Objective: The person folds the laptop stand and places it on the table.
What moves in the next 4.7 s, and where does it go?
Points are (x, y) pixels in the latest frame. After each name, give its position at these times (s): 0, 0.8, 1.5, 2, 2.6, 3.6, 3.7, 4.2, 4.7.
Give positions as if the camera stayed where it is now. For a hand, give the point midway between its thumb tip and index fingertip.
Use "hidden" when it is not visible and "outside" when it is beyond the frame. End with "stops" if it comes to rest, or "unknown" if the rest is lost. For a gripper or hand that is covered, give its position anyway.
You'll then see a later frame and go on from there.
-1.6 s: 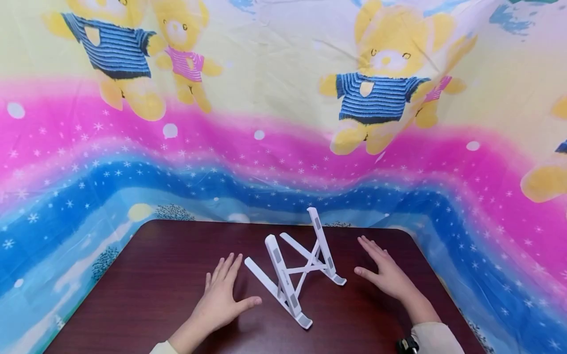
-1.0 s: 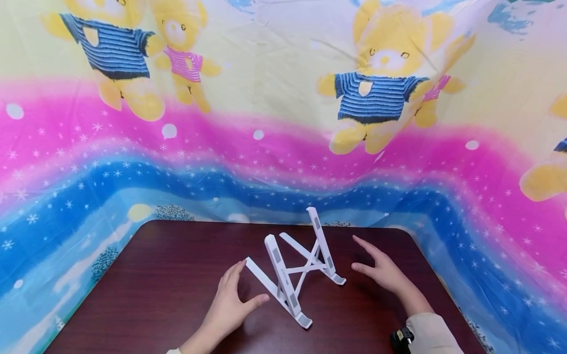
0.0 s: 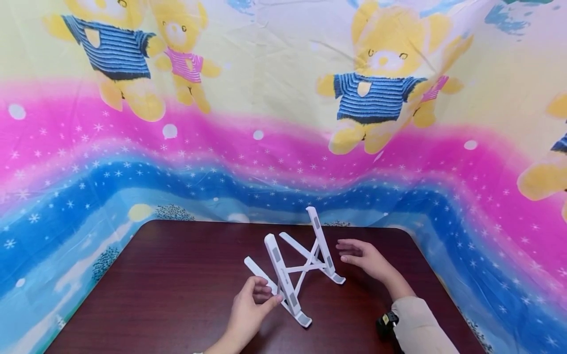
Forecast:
left hand: (277, 292) (287, 293) (294, 295) (295, 296) (288, 290) (282, 281) (282, 280) (279, 277) (277, 274)
right hand: (342, 250) (332, 249) (328, 253) (328, 254) (329, 256) (332, 258) (332, 259) (332, 261) (332, 265)

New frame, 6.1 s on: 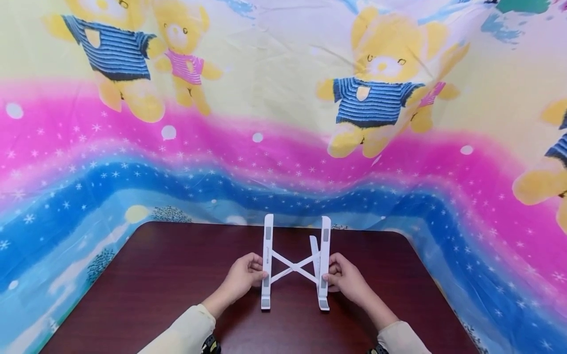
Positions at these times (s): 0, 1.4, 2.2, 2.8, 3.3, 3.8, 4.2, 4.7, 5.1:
left hand: (269, 271) (272, 272) (276, 272) (279, 271) (281, 271) (284, 271) (286, 270) (289, 270) (291, 271)
right hand: (327, 272) (325, 272) (325, 273) (323, 272) (322, 272) (321, 272) (319, 271) stops

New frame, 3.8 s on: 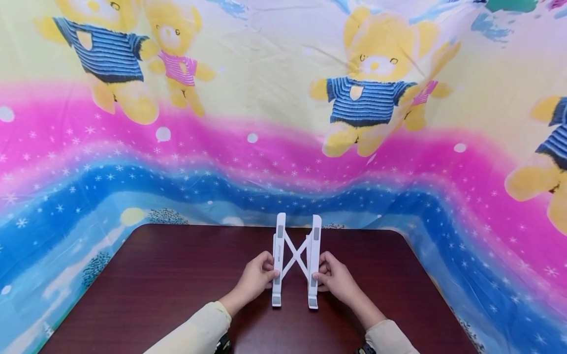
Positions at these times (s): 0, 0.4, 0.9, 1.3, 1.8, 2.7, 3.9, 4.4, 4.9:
left hand: (280, 271) (283, 270) (285, 270) (288, 271) (291, 271) (296, 272) (298, 281) (297, 288) (296, 286)
right hand: (317, 271) (315, 271) (314, 271) (311, 270) (310, 270) (306, 271) (316, 246) (308, 223) (309, 223)

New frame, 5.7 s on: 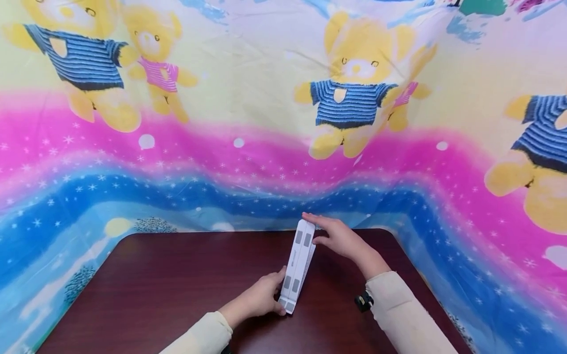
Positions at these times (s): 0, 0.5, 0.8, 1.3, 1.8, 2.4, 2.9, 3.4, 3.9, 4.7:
white folding laptop stand: (298, 266) (301, 267) (303, 267) (304, 267) (308, 272) (311, 273) stops
left hand: (288, 290) (290, 287) (287, 291) (291, 294) (289, 292) (287, 287) (316, 257) (339, 244) (337, 242) (333, 244)
right hand: (310, 229) (317, 230) (318, 232) (319, 232) (327, 238) (330, 248) (351, 267) (352, 277) (353, 288) (349, 301)

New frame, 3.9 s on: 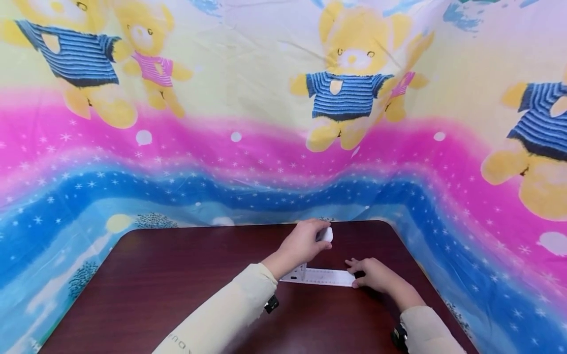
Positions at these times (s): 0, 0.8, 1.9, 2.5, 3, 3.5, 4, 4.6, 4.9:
white folding laptop stand: (310, 266) (309, 268) (307, 269) (304, 271) (303, 272) (301, 272) (299, 272) stops
left hand: (335, 235) (331, 237) (322, 238) (317, 240) (315, 241) (311, 240) (306, 240) stops
right hand: (351, 278) (348, 292) (336, 300) (329, 300) (325, 302) (317, 305) (310, 303) (305, 299) (307, 286)

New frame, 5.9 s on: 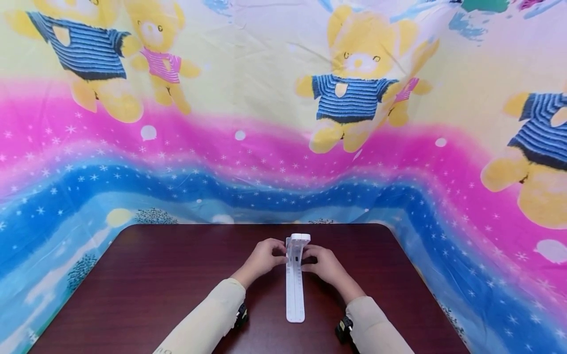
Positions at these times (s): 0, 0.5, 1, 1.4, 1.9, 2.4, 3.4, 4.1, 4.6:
right hand: (304, 264) (302, 266) (300, 266) (299, 264) (297, 261) (297, 259) (299, 245) (298, 252) (299, 256)

